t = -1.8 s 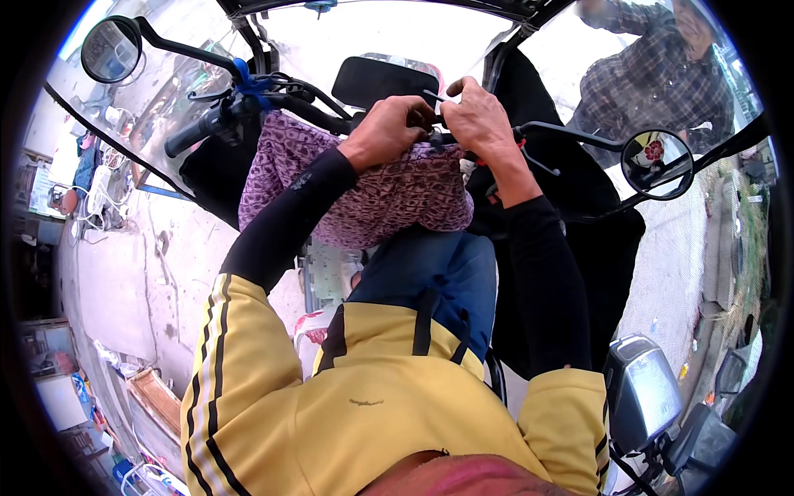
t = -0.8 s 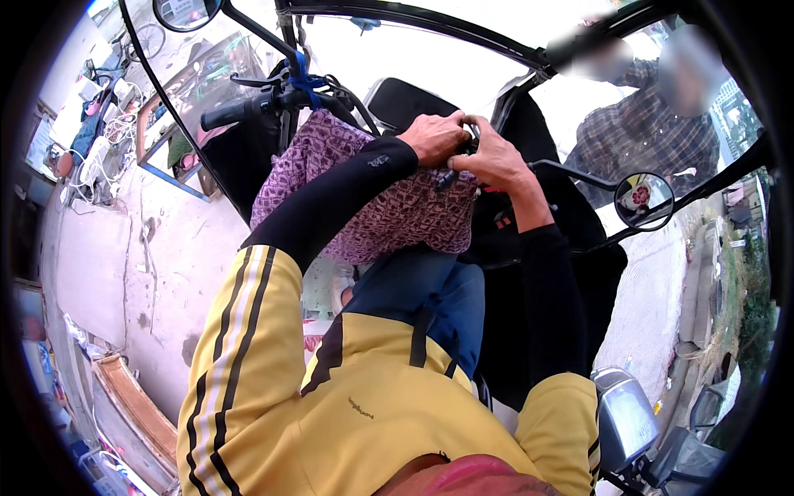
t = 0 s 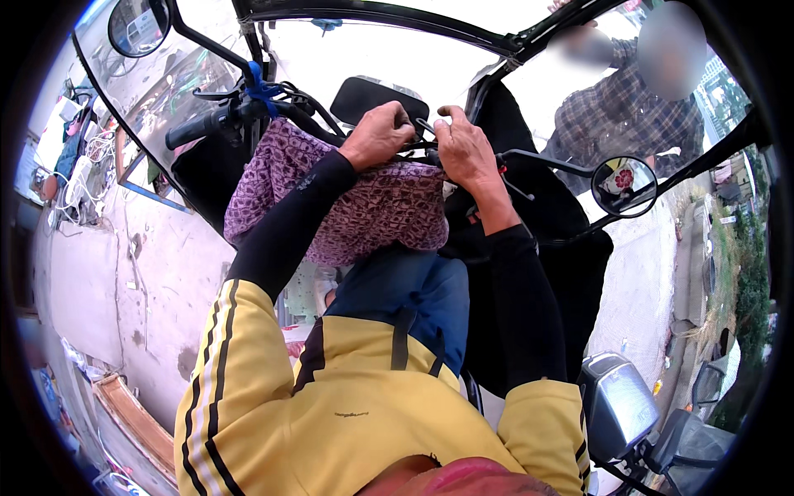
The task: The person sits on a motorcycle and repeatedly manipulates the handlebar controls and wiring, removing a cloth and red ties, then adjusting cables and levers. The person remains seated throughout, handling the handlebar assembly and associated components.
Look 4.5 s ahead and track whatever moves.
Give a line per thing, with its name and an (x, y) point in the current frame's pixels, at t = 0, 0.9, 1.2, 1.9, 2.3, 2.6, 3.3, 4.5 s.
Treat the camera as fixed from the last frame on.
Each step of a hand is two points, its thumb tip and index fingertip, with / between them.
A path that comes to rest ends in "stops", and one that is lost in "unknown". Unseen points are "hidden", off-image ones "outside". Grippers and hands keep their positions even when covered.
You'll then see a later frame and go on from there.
black coiled wrapping strip: (418, 145) (417, 144) (398, 116) (382, 129) (394, 131) (372, 112) (415, 126) (367, 101)
left hand: (411, 127)/(400, 126) (420, 139)/(411, 136) (377, 89)/(376, 102) (369, 103)/(374, 108) (388, 129)/(378, 121) (312, 79)/(329, 87) (398, 131)/(414, 118) (380, 109)/(382, 106)
right hand: (439, 120)/(443, 112) (438, 125)/(443, 133) (424, 139)/(443, 130) (437, 116)/(448, 122) (430, 129)/(440, 128) (425, 132)/(432, 141) (412, 140)/(413, 138) (423, 134)/(431, 138)

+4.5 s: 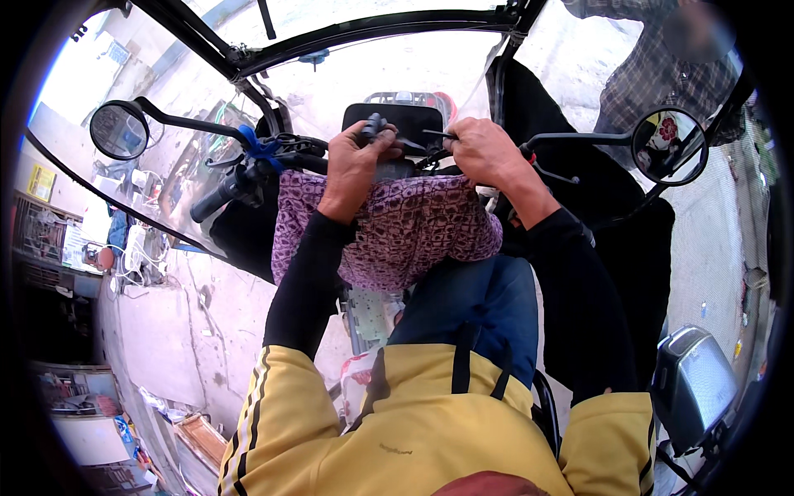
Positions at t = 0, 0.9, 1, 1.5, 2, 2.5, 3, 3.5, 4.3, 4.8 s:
black coiled wrapping strip: (375, 128) (432, 149) (424, 159) (433, 144) (440, 148) (452, 153) (440, 149) (442, 138) (454, 148) (445, 159)
looped black cable: (439, 134) (437, 138) (437, 139) (444, 139) (451, 143) (455, 127) (455, 137) (459, 133) (477, 145) (472, 155)
left hand: (390, 132)/(392, 127) (434, 162)/(439, 147) (429, 167)/(434, 155) (435, 148)/(429, 127) (436, 164)/(435, 146) (443, 138)/(440, 117) (446, 163)/(452, 145) (453, 155)/(439, 139) (452, 160)/(434, 153) (438, 166)/(440, 161)
right hand: (444, 144)/(454, 144) (442, 141)/(452, 124) (444, 147)/(449, 127) (457, 157)/(445, 116) (460, 147)/(457, 119) (465, 142)/(459, 115) (464, 149)/(465, 128) (462, 148)/(460, 123) (463, 136)/(470, 136) (455, 147)/(465, 155)

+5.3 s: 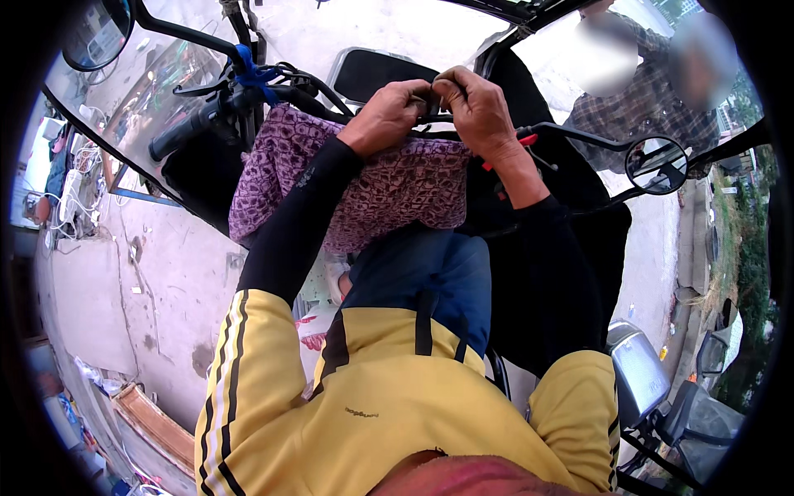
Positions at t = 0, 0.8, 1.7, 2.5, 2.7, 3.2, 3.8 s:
black coiled wrapping strip: (432, 102) (371, 47) (437, 98) (434, 100) (428, 96) (450, 101) (446, 105)
looped black cable: (440, 118) (433, 105) (442, 99) (452, 96) (444, 98) (453, 94) (465, 90)
left hand: (427, 105)/(436, 98) (390, 67)/(403, 81) (417, 98)/(421, 102) (432, 116)/(422, 89) (426, 113)/(435, 76) (445, 103)/(453, 90) (451, 94)/(458, 95)
right hand: (438, 83)/(439, 83) (435, 114)/(445, 114) (450, 109)/(448, 97) (455, 110)/(451, 88) (458, 113)/(453, 88) (457, 106)/(460, 82) (465, 94)/(465, 81)

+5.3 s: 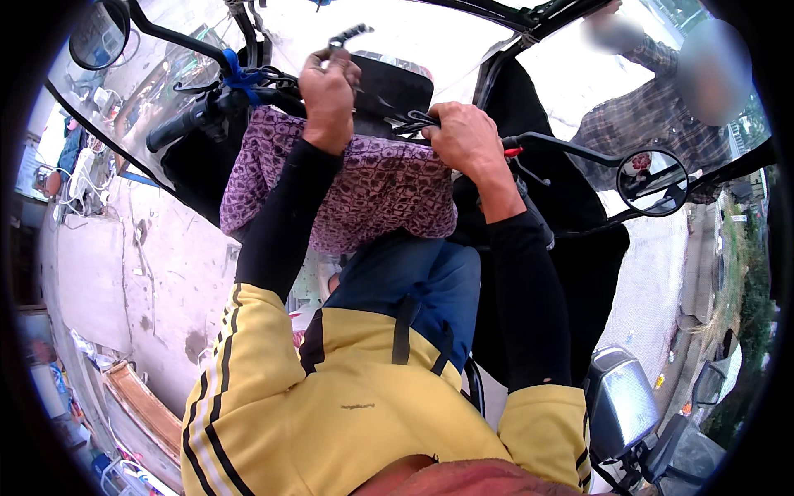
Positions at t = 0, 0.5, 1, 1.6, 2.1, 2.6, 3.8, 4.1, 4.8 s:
black coiled wrapping strip: (347, 37) (277, 109) (400, 142) (391, 146) (370, 119) (383, 121) (421, 136) (428, 132) (422, 123)
looped black cable: (422, 118) (419, 108) (423, 104) (428, 99) (426, 100) (430, 98) (447, 103) (444, 102) (438, 96)
left hand: (343, 46)/(343, 49) (269, 122)/(267, 135) (386, 114)/(398, 112) (381, 134)/(401, 128) (395, 115)/(397, 120) (393, 104)/(400, 100) (428, 102)/(435, 83) (426, 104)/(431, 84) (429, 116)/(440, 108)
right hand: (427, 131)/(434, 121) (423, 122)/(437, 118) (433, 118)/(440, 107) (434, 113)/(445, 100) (431, 112)/(444, 102) (441, 110)/(447, 101) (432, 129)/(446, 95) (431, 129)/(446, 95) (438, 124)/(448, 90)

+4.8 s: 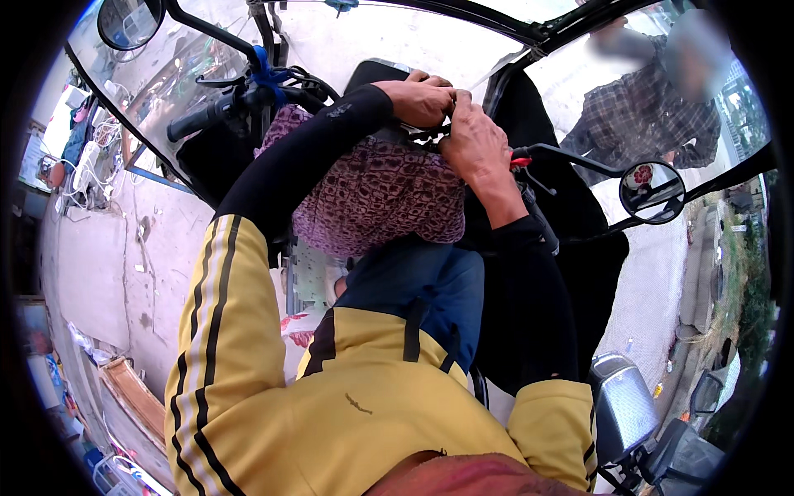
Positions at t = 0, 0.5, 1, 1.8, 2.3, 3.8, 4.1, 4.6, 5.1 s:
black coiled wrapping strip: (434, 131) hidden hidden hidden hidden (400, 155) (410, 170) (352, 97) (430, 166)
looped black cable: (452, 105) hidden hidden hidden (471, 106) (441, 113) (461, 103) stops
left hand: (442, 125)/(452, 117) (457, 125)/(462, 112) (458, 124)/(466, 115) (466, 140)/(463, 137) (459, 103)/(467, 102) (416, 150)/(397, 155) (416, 156)/(397, 168) (387, 106)/(361, 121) (431, 151)/(423, 148)
right hand: (451, 132)/(461, 100) (458, 129)/(461, 98) (456, 138)/(469, 85) (463, 139)/(469, 85) (456, 129)/(479, 77) (456, 132)/(457, 112) (465, 115)/(467, 104) (467, 108)/(473, 91) (462, 112)/(470, 96)

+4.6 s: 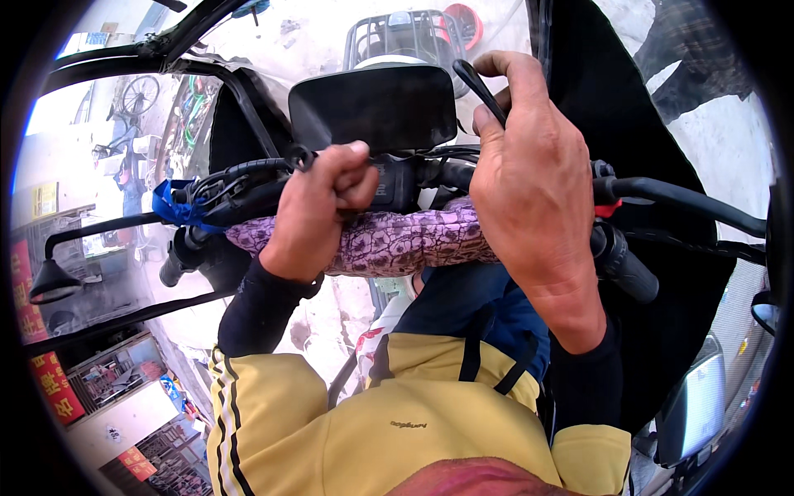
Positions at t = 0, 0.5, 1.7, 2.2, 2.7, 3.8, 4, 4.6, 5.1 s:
black coiled wrapping strip: (301, 159) (460, 201) (497, 74) (445, 121) (448, 125) (440, 131) (438, 121) (275, 58) (224, 171)
looped black cable: (476, 87) (474, 87) (487, 164) stops
left hand: (360, 141)/(329, 186) (456, 180)/(444, 173) (449, 126)/(438, 98) (460, 102)/(484, 90) (475, 101)/(489, 75) (435, 91)/(431, 97) (434, 95)/(420, 91) (296, 66)/(319, 103) (253, 148)/(279, 193)
right hand: (490, 108)/(489, 70) (485, 112)/(490, 74) (629, 217)/(624, 223) (638, 206)/(633, 209) (633, 239)/(629, 231) (619, 263)/(622, 252) (619, 262)/(623, 252) (617, 259)/(622, 247) (621, 268)/(625, 249)

